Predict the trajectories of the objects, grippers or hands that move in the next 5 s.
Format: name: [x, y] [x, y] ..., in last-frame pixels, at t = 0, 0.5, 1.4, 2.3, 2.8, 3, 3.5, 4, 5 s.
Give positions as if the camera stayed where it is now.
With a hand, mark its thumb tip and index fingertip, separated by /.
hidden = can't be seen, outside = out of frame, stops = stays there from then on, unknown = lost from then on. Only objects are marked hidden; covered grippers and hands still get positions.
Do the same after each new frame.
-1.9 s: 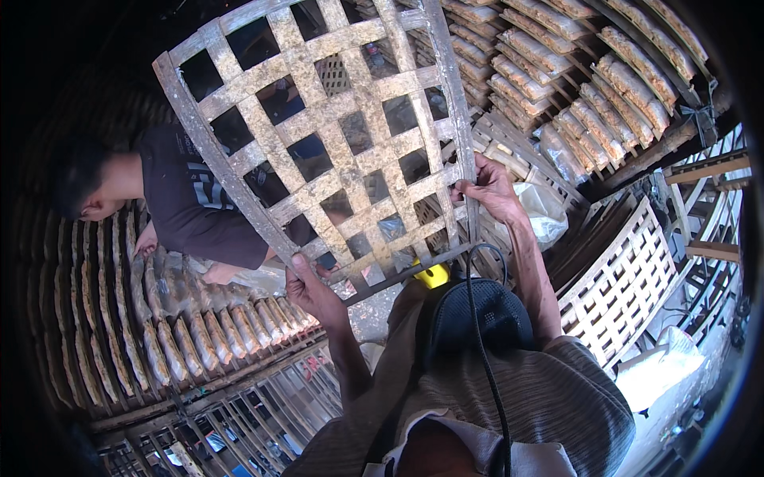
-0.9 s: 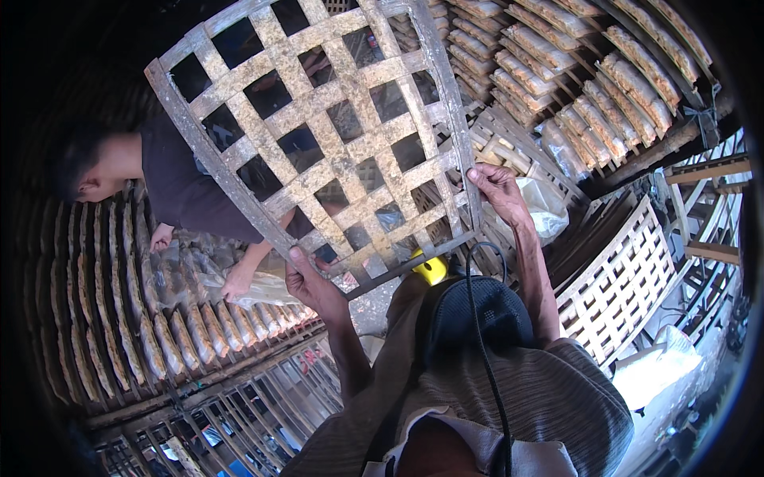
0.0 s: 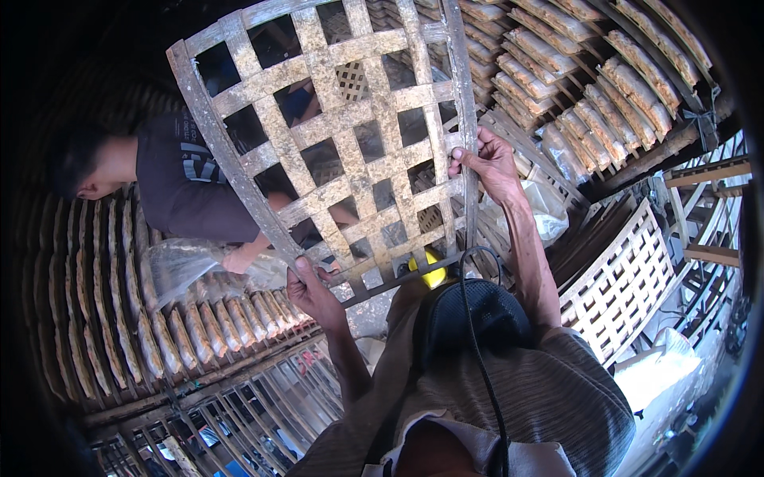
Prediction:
woven bamboo lattice tray: [351, 143] [357, 149] [360, 148] [360, 151] [366, 152] [368, 155] [365, 151] [372, 150] [372, 154]
left hand: [298, 259]/[316, 265] [296, 259]/[313, 263] [297, 259]/[311, 265] [296, 259]/[310, 268] [296, 256]/[307, 265] stops
right hand: [455, 151]/[454, 136] [463, 124]/[460, 119] [468, 116]/[465, 111] [468, 124]/[464, 107] [486, 98]/[475, 101] [479, 97]/[474, 104] [471, 98]/[471, 88] [488, 81]/[480, 87] [507, 70]/[492, 74]

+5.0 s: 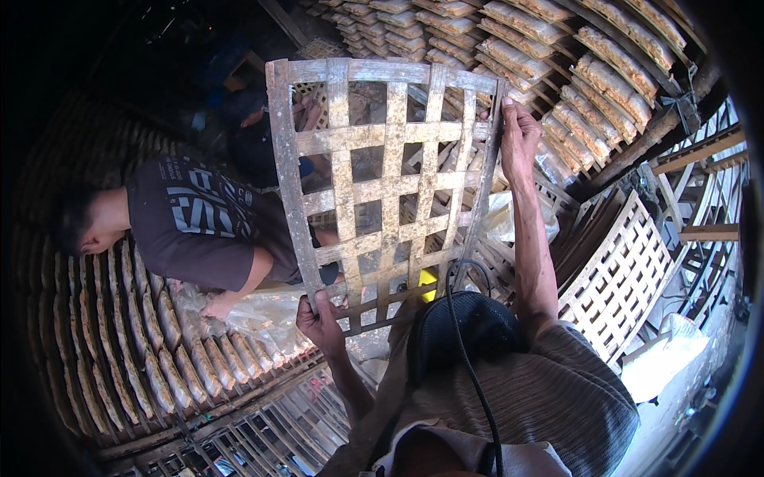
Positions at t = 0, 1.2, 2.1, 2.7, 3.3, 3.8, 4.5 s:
woven bamboo lattice tray: [389, 196] [384, 193] [380, 191] [380, 193] [373, 197] stops
right hand: [508, 102]/[493, 104] [493, 109]/[483, 103] [475, 133]/[473, 108] [476, 111]/[470, 122] [466, 147]/[457, 138] [458, 163]/[454, 157] [457, 176]/[453, 164]

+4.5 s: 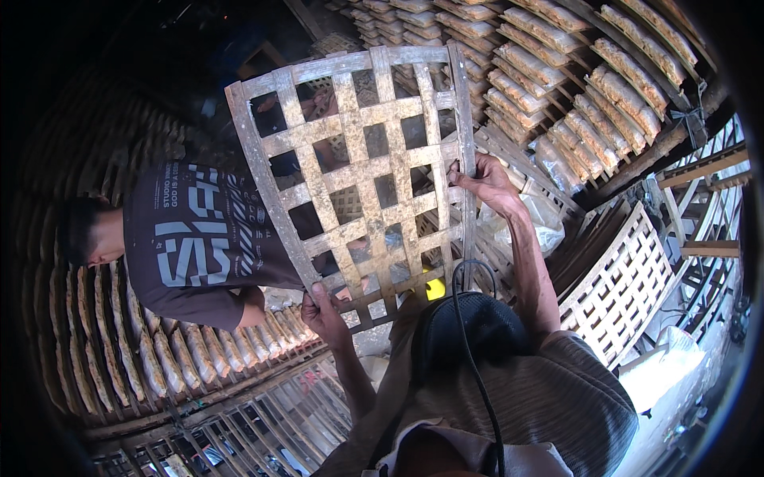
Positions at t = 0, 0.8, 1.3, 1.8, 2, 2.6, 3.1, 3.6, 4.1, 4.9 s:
right hand: [453, 175]/[451, 163] [459, 176]/[455, 157] [464, 180]/[460, 160] [460, 173]/[454, 164] [469, 172]/[461, 164] [466, 179]/[460, 169] [419, 194]/[474, 140] [416, 195]/[473, 142] [416, 193]/[468, 143] [411, 192]/[462, 147]

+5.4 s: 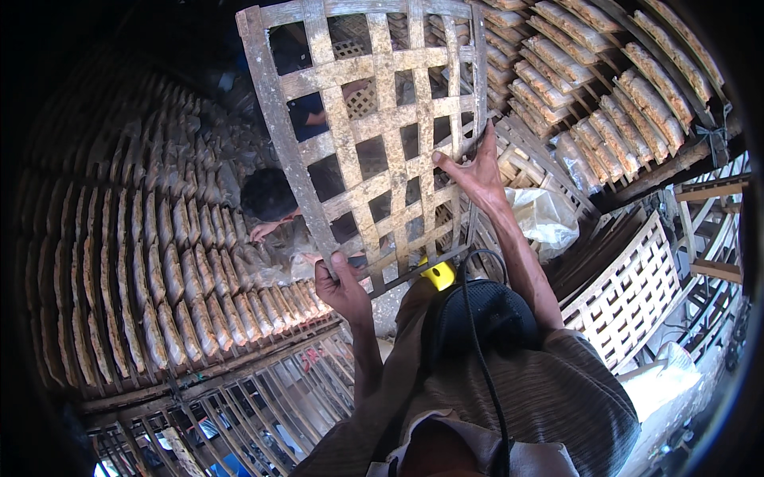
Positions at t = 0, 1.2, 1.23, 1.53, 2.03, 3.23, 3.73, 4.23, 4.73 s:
right hand: [432, 160]/[489, 124] [447, 165]/[465, 128] [446, 165]/[458, 133] [442, 169]/[443, 151] [458, 166]/[449, 159] [483, 154]/[483, 146] [481, 160]/[481, 149] [481, 160]/[483, 155] [481, 161]/[482, 158]

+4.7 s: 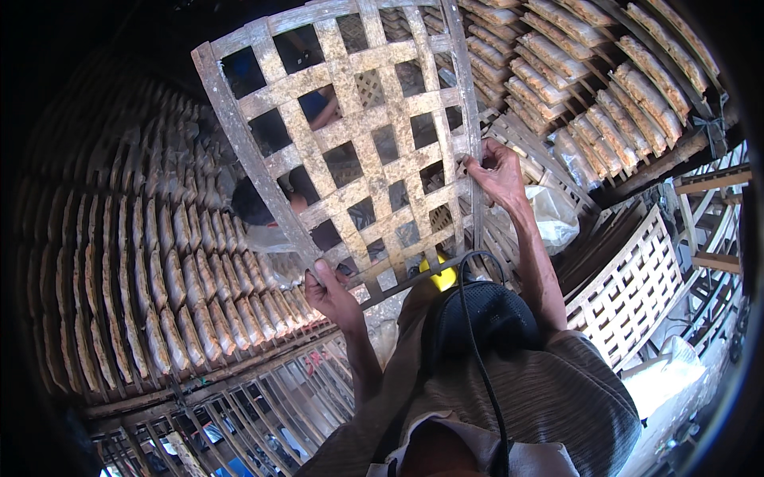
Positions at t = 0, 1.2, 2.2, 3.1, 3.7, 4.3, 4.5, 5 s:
woven bamboo lattice tray: [368, 149] [395, 173] [420, 188] [403, 218] [373, 237] [366, 249] [371, 242] [385, 237]
left hand: [319, 262]/[334, 271] [269, 165]/[267, 154] [335, 254]/[352, 245] [338, 289]/[331, 279] [331, 310]/[326, 298] [340, 322]/[339, 315] [340, 316]/[337, 308] [345, 321]/[340, 311]
right hand: [469, 158]/[470, 155] [502, 166]/[499, 184] [503, 189]/[501, 193] [507, 214]/[490, 198] [485, 220]/[474, 210] [479, 220]/[469, 223] [484, 220]/[472, 216] [491, 204]/[479, 194]

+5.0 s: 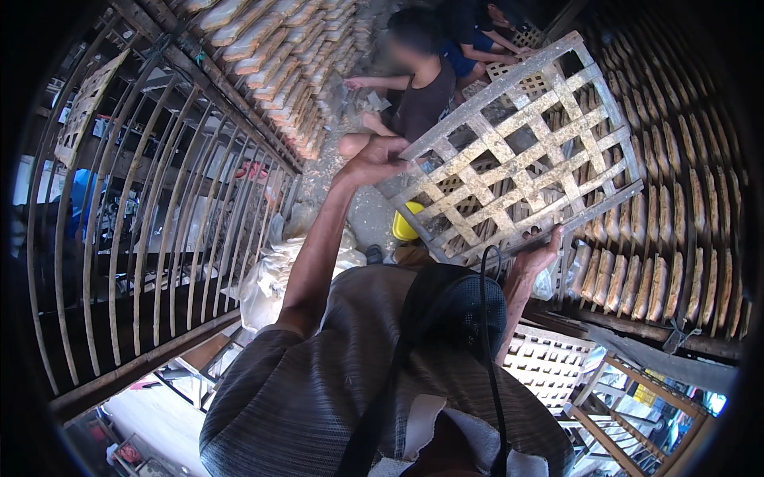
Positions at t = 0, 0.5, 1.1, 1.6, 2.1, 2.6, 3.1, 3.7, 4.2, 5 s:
left hand: [410, 166]/[416, 157] [418, 166]/[416, 159] [416, 164]/[419, 151] [415, 167]/[414, 158] [407, 154]/[411, 160] [414, 157]/[414, 155] [421, 179]/[412, 164] [416, 169]/[415, 156] [415, 171]/[411, 161] [400, 176]/[400, 164]

